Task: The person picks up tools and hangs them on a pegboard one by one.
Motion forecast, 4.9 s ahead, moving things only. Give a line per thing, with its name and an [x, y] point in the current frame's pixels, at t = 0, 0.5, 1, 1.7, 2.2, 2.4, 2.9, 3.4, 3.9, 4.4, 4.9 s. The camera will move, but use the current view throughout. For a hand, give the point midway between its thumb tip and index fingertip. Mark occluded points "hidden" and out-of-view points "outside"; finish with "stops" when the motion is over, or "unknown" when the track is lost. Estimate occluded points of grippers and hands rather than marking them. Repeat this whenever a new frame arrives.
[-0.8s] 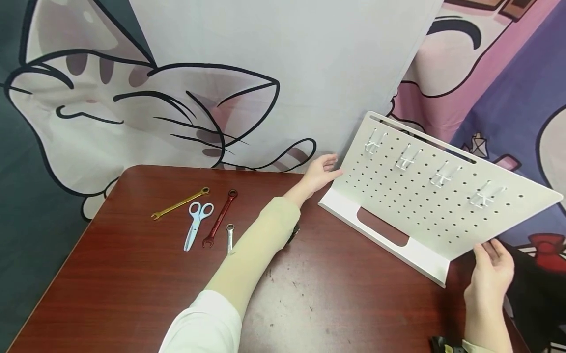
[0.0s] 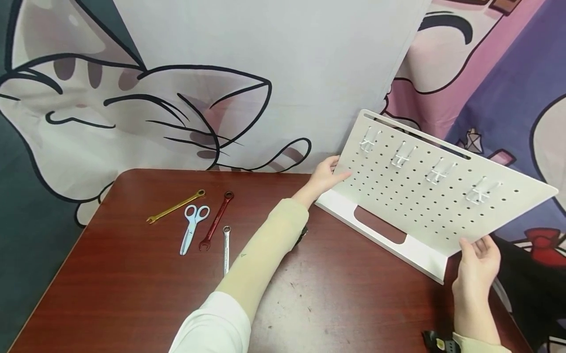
white pegboard stand: [416, 191] [413, 192] [394, 186] [361, 181] [340, 179] [332, 179] [312, 177] [297, 176] stops
left hand: [346, 164] [342, 166] [322, 166] [294, 166] [274, 172] [265, 174] [244, 178] [230, 181] stops
right hand: [476, 234] [470, 230] [451, 220] [422, 205] [402, 195] [393, 192] [374, 185] [360, 182] stops

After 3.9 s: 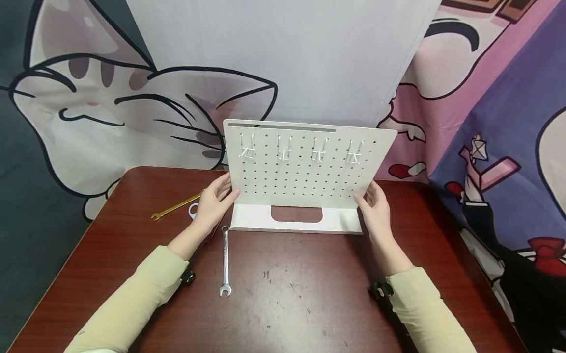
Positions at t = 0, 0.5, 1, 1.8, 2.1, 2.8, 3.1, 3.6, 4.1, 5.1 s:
right hand: [363, 187] [363, 187] [362, 186] [392, 145] [389, 132] [372, 132] stops

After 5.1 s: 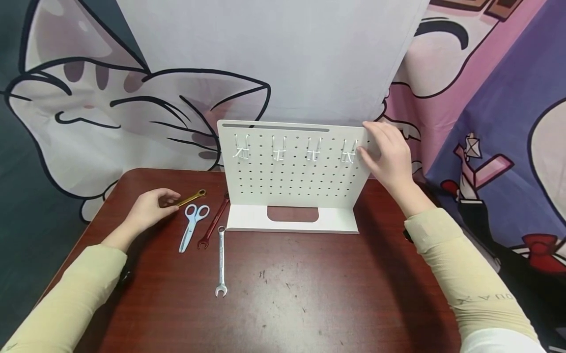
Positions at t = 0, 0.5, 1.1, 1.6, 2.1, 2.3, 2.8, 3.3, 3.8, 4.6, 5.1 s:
gold wrench: [179, 205] [179, 205] [177, 204] [178, 204] [179, 206] [178, 205] [171, 204] [169, 201] [184, 201] [210, 194] [220, 186]
left hand: [176, 202] [173, 205] [171, 206] [172, 207] [172, 208] [171, 207] [163, 207] [164, 204] [181, 203] [209, 196] [219, 190]

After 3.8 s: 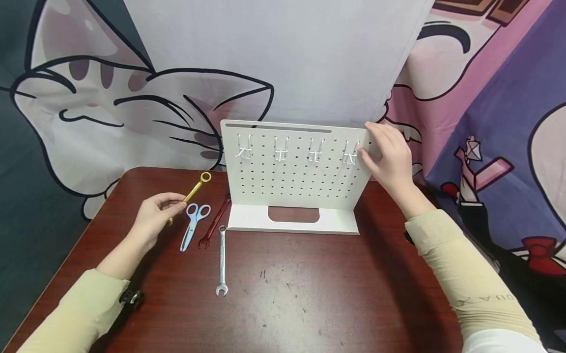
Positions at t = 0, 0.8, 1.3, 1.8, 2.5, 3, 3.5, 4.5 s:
gold wrench: [187, 200] [213, 193] [223, 186] [230, 182] [238, 177] [240, 175] [244, 171] [244, 171]
left hand: [183, 202] [212, 195] [221, 189] [227, 186] [237, 181] [239, 179] [235, 182] [199, 206]

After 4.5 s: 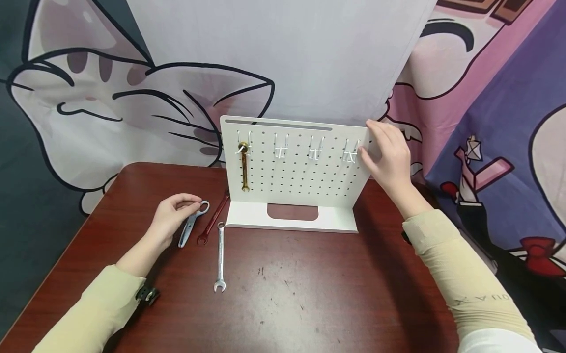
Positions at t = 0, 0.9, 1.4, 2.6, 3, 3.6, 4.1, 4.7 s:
light blue scissors: [192, 220] [192, 220] [193, 218] [192, 218] [191, 217] [193, 218] [200, 216] [228, 207]
left hand: [198, 203] [182, 224] [183, 225] [184, 226] [183, 227] [182, 230] [193, 226] [220, 217]

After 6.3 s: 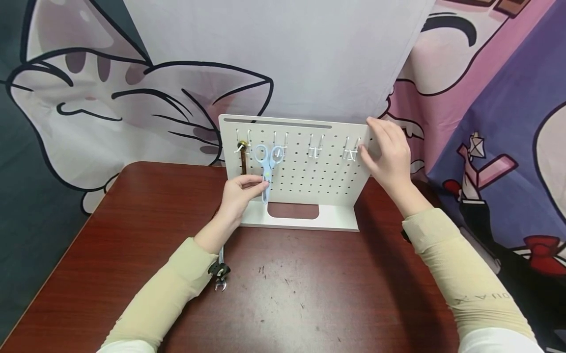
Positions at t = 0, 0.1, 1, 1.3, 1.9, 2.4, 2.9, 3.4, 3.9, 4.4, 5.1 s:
left hand: [265, 183] [266, 182] [272, 175] [273, 175] [270, 184] [247, 197] [225, 201] [215, 207] [213, 210] stops

